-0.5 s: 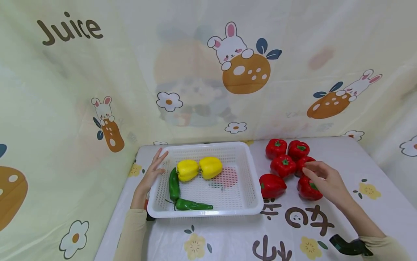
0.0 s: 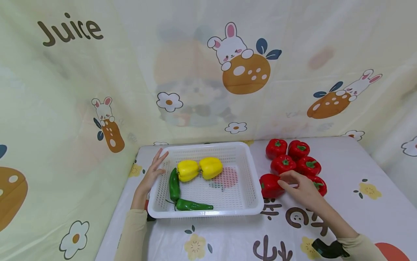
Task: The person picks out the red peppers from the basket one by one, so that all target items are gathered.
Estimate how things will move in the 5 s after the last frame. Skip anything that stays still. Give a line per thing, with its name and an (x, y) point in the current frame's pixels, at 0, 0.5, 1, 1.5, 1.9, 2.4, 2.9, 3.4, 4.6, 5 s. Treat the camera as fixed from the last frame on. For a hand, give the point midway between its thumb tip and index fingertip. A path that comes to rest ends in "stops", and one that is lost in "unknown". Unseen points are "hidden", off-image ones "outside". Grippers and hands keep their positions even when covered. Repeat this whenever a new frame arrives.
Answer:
red bell pepper: (272, 186) (272, 187) (273, 187) (277, 188) (282, 186) (286, 185) (286, 185) (282, 185) (285, 186) (288, 186)
right hand: (284, 177) (279, 181) (277, 183) (284, 185) (290, 183) (299, 181) (302, 179) (292, 184) (296, 185) (292, 184)

